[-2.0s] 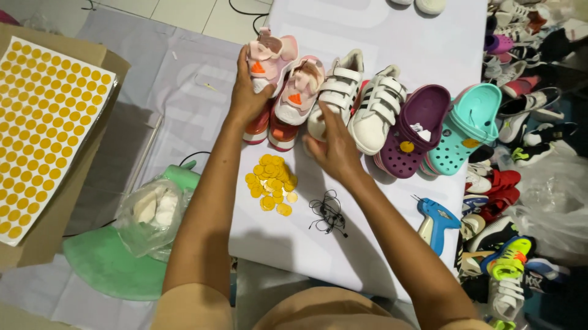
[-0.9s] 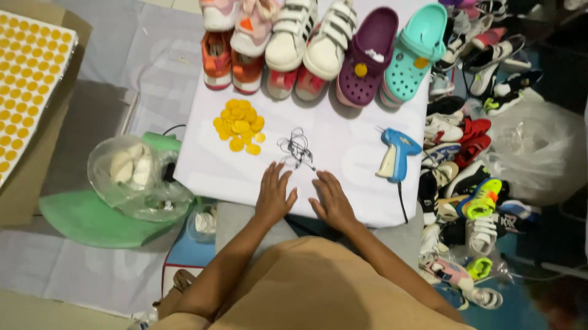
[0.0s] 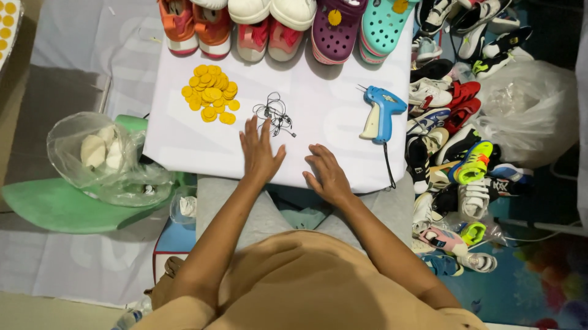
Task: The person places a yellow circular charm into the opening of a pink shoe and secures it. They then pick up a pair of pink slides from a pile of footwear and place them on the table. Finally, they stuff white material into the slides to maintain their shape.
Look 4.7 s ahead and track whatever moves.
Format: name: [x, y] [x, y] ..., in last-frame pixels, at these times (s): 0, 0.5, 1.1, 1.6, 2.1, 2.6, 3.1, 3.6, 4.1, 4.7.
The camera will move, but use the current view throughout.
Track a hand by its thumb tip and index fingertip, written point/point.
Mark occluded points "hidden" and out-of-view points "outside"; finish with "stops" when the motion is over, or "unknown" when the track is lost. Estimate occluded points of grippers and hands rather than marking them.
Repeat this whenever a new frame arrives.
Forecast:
bundle of black tag strings: [275, 115] [308, 132] [311, 130] [316, 142] [325, 150] [330, 143] [324, 144] [322, 136] [275, 102] [275, 102]
left hand: [283, 147]/[268, 119] [293, 156]/[286, 136] [293, 154]/[290, 153] [319, 180]/[320, 177] [280, 148]/[281, 147] [323, 154]/[324, 129] [294, 132]/[296, 132] [328, 170]/[327, 147] [333, 178]/[336, 153] [305, 156]/[296, 134]
right hand: [304, 173]/[307, 158] [310, 169]/[312, 160] [309, 169]/[309, 160] [313, 177]/[306, 165] [334, 158]/[329, 161] [337, 142]/[329, 138] [344, 149]/[346, 132] [337, 160]/[339, 144] [341, 161]/[347, 142] [353, 157]/[354, 139]

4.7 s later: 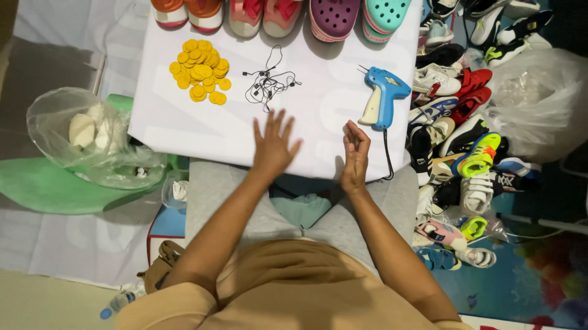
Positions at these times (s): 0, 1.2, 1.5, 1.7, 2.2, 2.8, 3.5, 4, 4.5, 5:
left hand: [302, 142]/[293, 119] [273, 165]/[279, 165] [276, 164]/[283, 171] [264, 160]/[264, 164] [261, 159]/[258, 163] [261, 158]/[257, 162] [262, 160]/[261, 163] [308, 179]/[312, 180] [297, 133]/[297, 138] [291, 136]/[298, 138]
right hand: [352, 144]/[354, 125] [340, 176]/[329, 174] [338, 169]/[328, 175] [345, 165]/[338, 172] [350, 166]/[345, 174] [354, 164]/[345, 171] [356, 163]/[346, 166] [333, 186]/[323, 185] [323, 162]/[324, 152] [324, 163]/[324, 156]

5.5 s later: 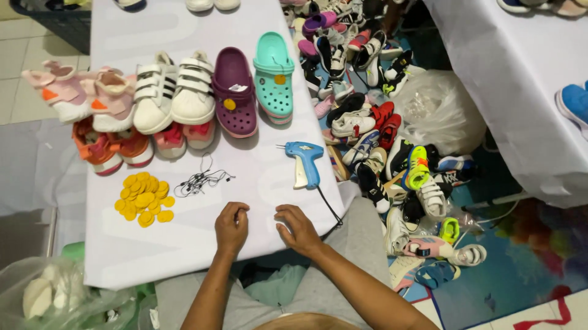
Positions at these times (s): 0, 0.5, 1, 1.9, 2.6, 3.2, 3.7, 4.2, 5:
bundle of black tag strings: [202, 181] [204, 174] [220, 181] [210, 184] [210, 184] [210, 184] [210, 184] [210, 184] hidden
left hand: [241, 211]/[248, 211] [228, 193]/[217, 179] [252, 214]/[240, 197] [246, 217]/[237, 205] [246, 216]/[237, 204] [260, 211]/[262, 204] [323, 249]/[333, 241] [392, 263]/[396, 264] [390, 269]/[380, 259]
right hand: [278, 224]/[276, 218] [278, 220]/[276, 216] [277, 220]/[275, 219] [276, 221]/[274, 221] [278, 221]/[275, 219] [278, 225]/[272, 223] [391, 251]/[388, 246] [378, 290]/[377, 290] [362, 275]/[366, 271]

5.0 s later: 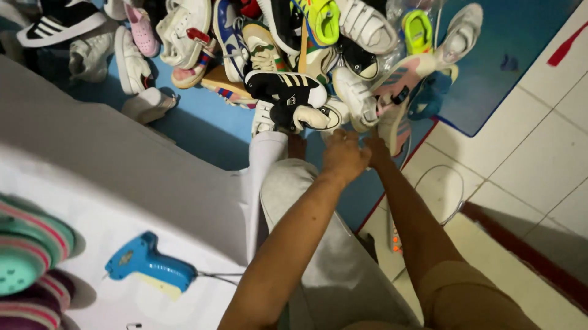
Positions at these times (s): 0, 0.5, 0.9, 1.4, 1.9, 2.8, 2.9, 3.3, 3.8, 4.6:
small white velcro sneaker: [355, 97] [358, 87] [384, 106] [344, 97] [366, 82] [359, 52] stops
pink slip-on shoe with blue stripes: [402, 81] [402, 81] [402, 81] [402, 81] [402, 81] [402, 81] [402, 81] [411, 30] [347, 86] [333, 93]
pink slip-on shoe with blue stripes: [395, 124] [395, 124] [395, 124] [395, 124] [395, 124] [395, 124] [395, 124] [395, 124] [395, 124] [394, 73]
left hand: [369, 149]/[355, 139] [381, 172]/[369, 163] [366, 155]/[353, 143] [360, 128]/[329, 112] [355, 122]/[341, 100] [369, 111]/[346, 95] [368, 115]/[348, 97] [366, 125]/[352, 101] [355, 141]/[352, 101] [344, 142]/[329, 120]
right hand: [359, 144]/[363, 134] [367, 140]/[372, 125] [388, 126]/[395, 123] [341, 155]/[349, 162] [355, 148]/[372, 124] [383, 105]/[391, 84] [381, 103]/[389, 78] [397, 65]/[399, 59] [367, 117]/[375, 104] [388, 101]/[398, 101]

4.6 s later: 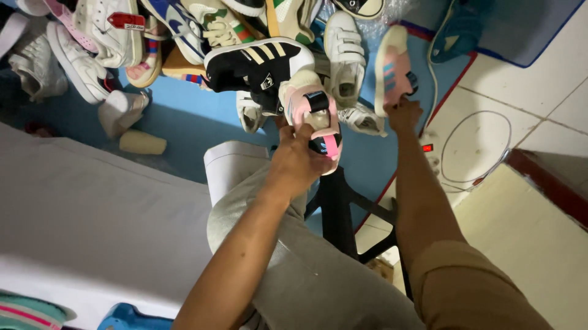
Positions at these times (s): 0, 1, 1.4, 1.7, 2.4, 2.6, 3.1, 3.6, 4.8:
pink slip-on shoe with blue stripes: [312, 117] outside hidden hidden outside hidden hidden outside outside
pink slip-on shoe with blue stripes: [395, 72] [406, 238] outside [197, 323] [150, 273] [150, 273] [150, 273] [150, 273] [118, 245]
blue tagging gun: [133, 320] [133, 320] [133, 320] [133, 320] [133, 320] [133, 320] [118, 187] [77, 220] outside
white shoe stuffing: [318, 120] outside outside outside [148, 313] [148, 313] [148, 313] [148, 313] [127, 286]
left hand: [329, 166]/[312, 140] outside outside outside [194, 317]/[160, 323] [198, 322]/[159, 324] [199, 323]/[161, 324] [204, 309]/[176, 309] [180, 293]/[112, 304]
right hand: [387, 104]/[398, 103] [392, 279]/[410, 251] outside outside outside [172, 252]/[149, 225] [182, 200]/[148, 166] [181, 193]/[141, 162] [169, 263]/[158, 220]

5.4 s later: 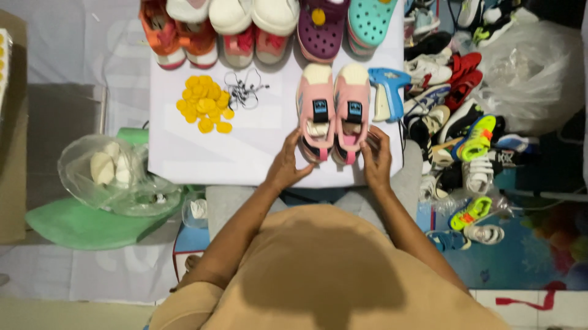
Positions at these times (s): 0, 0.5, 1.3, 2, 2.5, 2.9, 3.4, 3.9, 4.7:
pink slip-on shoe with blue stripes: [317, 110] [311, 119] [313, 120] [312, 119] [313, 124] [307, 124] [305, 123] [309, 125] [316, 127]
white shoe stuffing: [318, 128] hidden hidden hidden [312, 137] [306, 145] [303, 155] [308, 153] [318, 149]
left hand: [314, 165]/[301, 129] [311, 174]/[304, 141] [310, 175]/[306, 143] [309, 174]/[309, 150] [305, 173]/[306, 152] [310, 180]/[303, 159] [316, 178]/[298, 148] [316, 177]/[303, 153] [315, 182]/[307, 151]
right hand: [362, 143]/[369, 129] [316, 148]/[312, 137] [315, 143]/[312, 135] [311, 146]/[311, 127] [311, 151]/[317, 130] [311, 161]/[308, 137] [308, 160]/[308, 143] [315, 148]/[314, 137] [325, 164]/[311, 138]

